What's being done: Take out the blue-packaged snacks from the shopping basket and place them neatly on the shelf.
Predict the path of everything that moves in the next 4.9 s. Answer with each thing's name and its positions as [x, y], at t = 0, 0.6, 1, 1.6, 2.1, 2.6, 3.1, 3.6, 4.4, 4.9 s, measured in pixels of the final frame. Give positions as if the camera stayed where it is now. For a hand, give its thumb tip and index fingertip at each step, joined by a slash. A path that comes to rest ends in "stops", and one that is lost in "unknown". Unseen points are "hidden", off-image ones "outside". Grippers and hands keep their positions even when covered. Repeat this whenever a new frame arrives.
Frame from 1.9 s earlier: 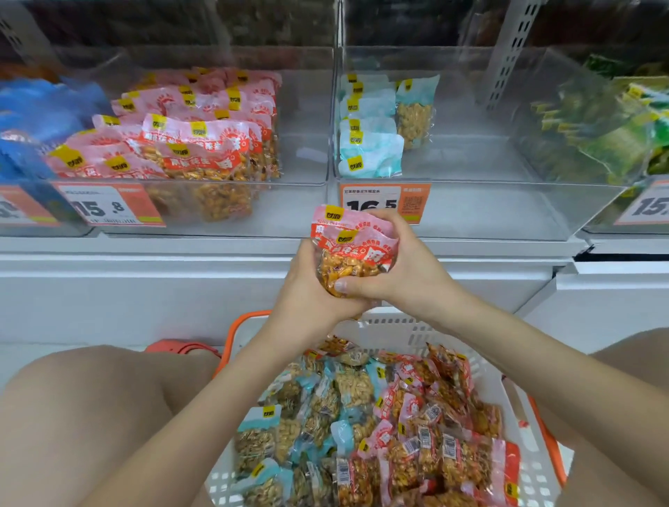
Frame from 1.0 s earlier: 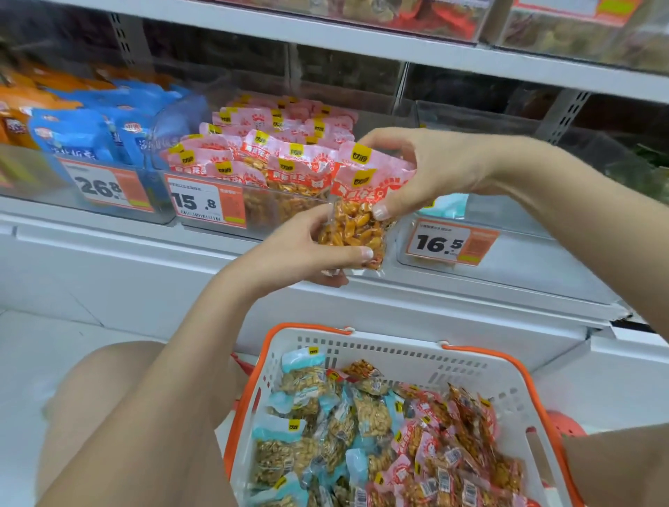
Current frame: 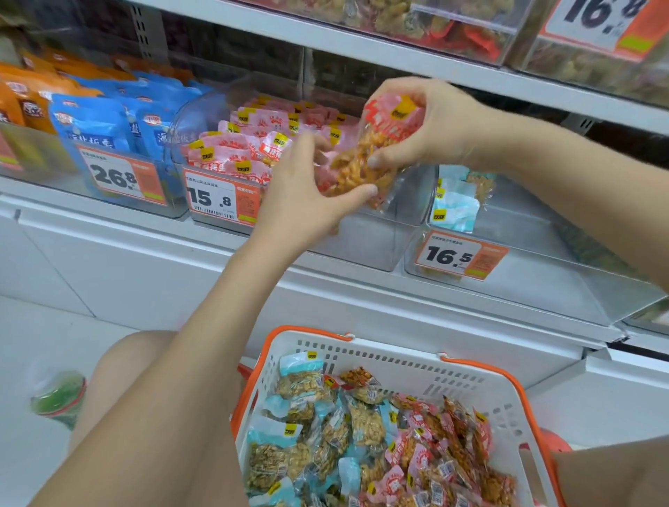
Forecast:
pink peanut snack packets: [374, 149] [390, 139] [382, 158] [383, 165] stops
pink peanut snack packets: hidden hidden hidden hidden hidden hidden [467, 426] [489, 337] [474, 332] [403, 336]
left hand: [372, 185]/[331, 154] [356, 212]/[332, 140] [359, 212]/[334, 137] [321, 221]/[317, 170] [364, 443]/[354, 414] outside/[346, 470] [389, 372]/[386, 367] [404, 338]/[433, 323] [408, 353]/[407, 343] [418, 318]/[420, 336]
right hand: [370, 163]/[368, 124] [379, 153]/[381, 112] [376, 162]/[381, 119] [445, 167]/[443, 163] [431, 492]/[429, 431] outside/[471, 437] [454, 393]/[439, 393] [491, 311]/[457, 303] [480, 334]/[467, 317] [430, 367]/[410, 355]

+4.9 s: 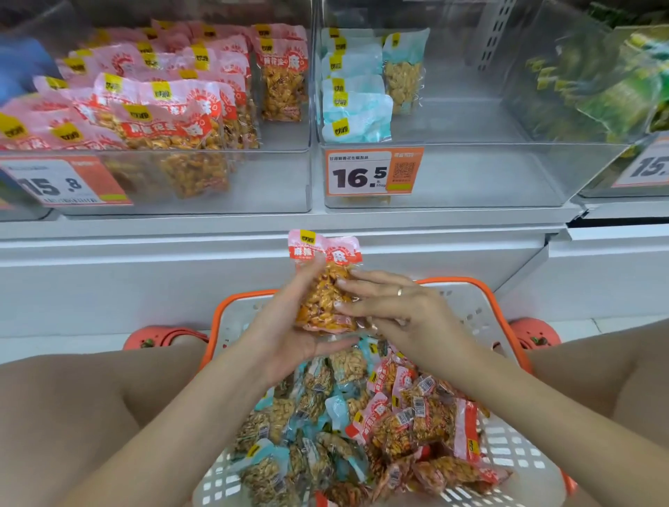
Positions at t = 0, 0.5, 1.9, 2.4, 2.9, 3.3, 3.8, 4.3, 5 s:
pink peanut snack packets: [326, 282] [373, 309] [351, 199] [238, 56] [266, 49] [283, 96] [275, 96] [278, 101] [278, 101]
left hand: [331, 260]/[350, 276] [394, 355]/[382, 301] [304, 208]/[275, 202] [223, 166]/[188, 93] [231, 167]/[184, 115] [230, 162]/[184, 114] [212, 159]/[182, 97] [317, 312]/[310, 294] [366, 419]/[363, 422]
right hand: [363, 307]/[338, 301] [370, 331]/[351, 274] [353, 230]/[355, 206] [230, 72]/[253, 45] [251, 79]/[268, 47] [273, 90]/[273, 59] [281, 105]/[263, 31] [387, 312]/[382, 292] [411, 418]/[409, 390]

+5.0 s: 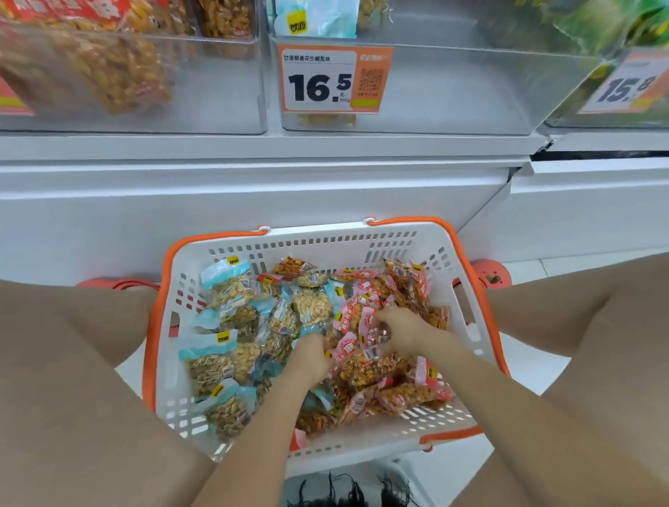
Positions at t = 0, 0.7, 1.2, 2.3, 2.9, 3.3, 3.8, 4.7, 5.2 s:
pink peanut snack packets: hidden [301, 316] [321, 325] [330, 293] [328, 263] [332, 269] outside hidden hidden
left hand: [332, 356]/[329, 359] [286, 273]/[302, 282] [287, 291]/[317, 306] [348, 322]/[321, 269] [340, 304]/[323, 255] [344, 314]/[336, 288] [200, 55]/outside unknown
right hand: [375, 352]/[373, 327] [374, 301]/[380, 311] [346, 288]/[340, 288] [332, 304]/[317, 259] [330, 274]/[321, 194] [334, 297]/[308, 234] outside unknown

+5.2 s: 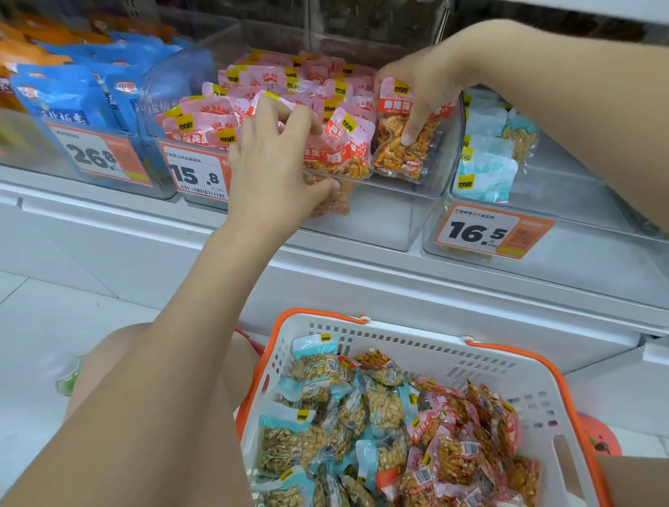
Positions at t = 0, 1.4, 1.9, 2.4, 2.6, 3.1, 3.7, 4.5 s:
pink peanut snack packets: hidden hidden [393, 142] [394, 149] [395, 151] [400, 148] [394, 163] [394, 163]
pink peanut snack packet: hidden hidden [366, 191] [366, 191] [366, 191] [366, 191] [361, 202] [341, 159]

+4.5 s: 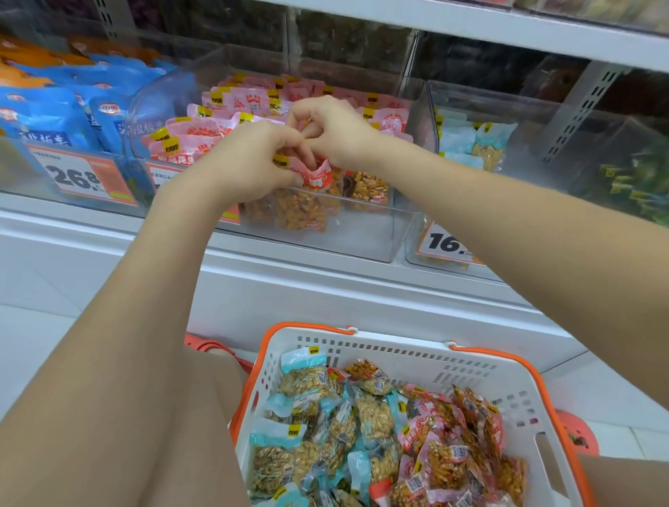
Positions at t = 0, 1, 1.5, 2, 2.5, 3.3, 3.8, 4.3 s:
pink peanut snack packets: hidden hidden hidden hidden [385, 491] [357, 427] [393, 396] [421, 386]
pink peanut snack packet: [326, 178] [320, 161] [327, 157] stops
left hand: [302, 177]/[314, 165] [305, 178]/[288, 172] [298, 199]/[308, 180] [353, 481]/[356, 452] [389, 463]/outside [387, 447]/[354, 417] [434, 427]/[418, 413] [469, 454]/[454, 400]
right hand: [300, 150]/[295, 145] [329, 176]/[331, 159] [428, 209]/[424, 203] [431, 477]/[416, 449] [406, 501]/[395, 484] [459, 436]/[466, 421] [429, 477]/[416, 444] [440, 443]/[420, 380]

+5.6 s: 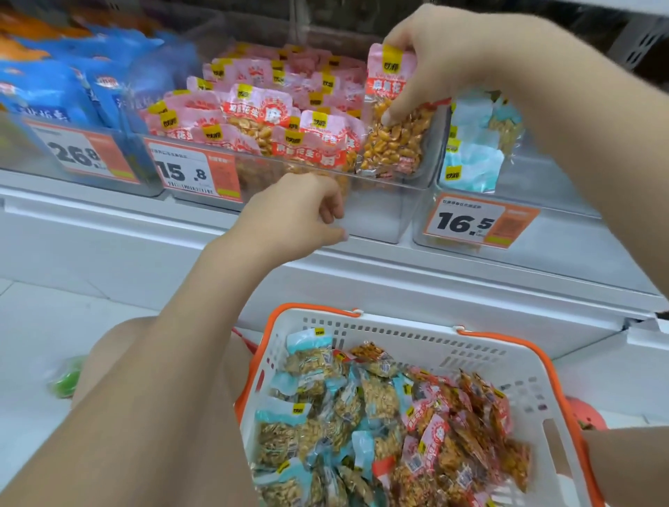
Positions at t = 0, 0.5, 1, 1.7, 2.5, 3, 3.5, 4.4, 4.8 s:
pink peanut snack packets: hidden hidden hidden [380, 154] [378, 173] stops
pink peanut snack packet: hidden hidden hidden hidden hidden hidden [400, 433] [413, 368] [383, 357]
pink peanut snack packet: hidden hidden hidden hidden hidden hidden [459, 423] [439, 388] [438, 374]

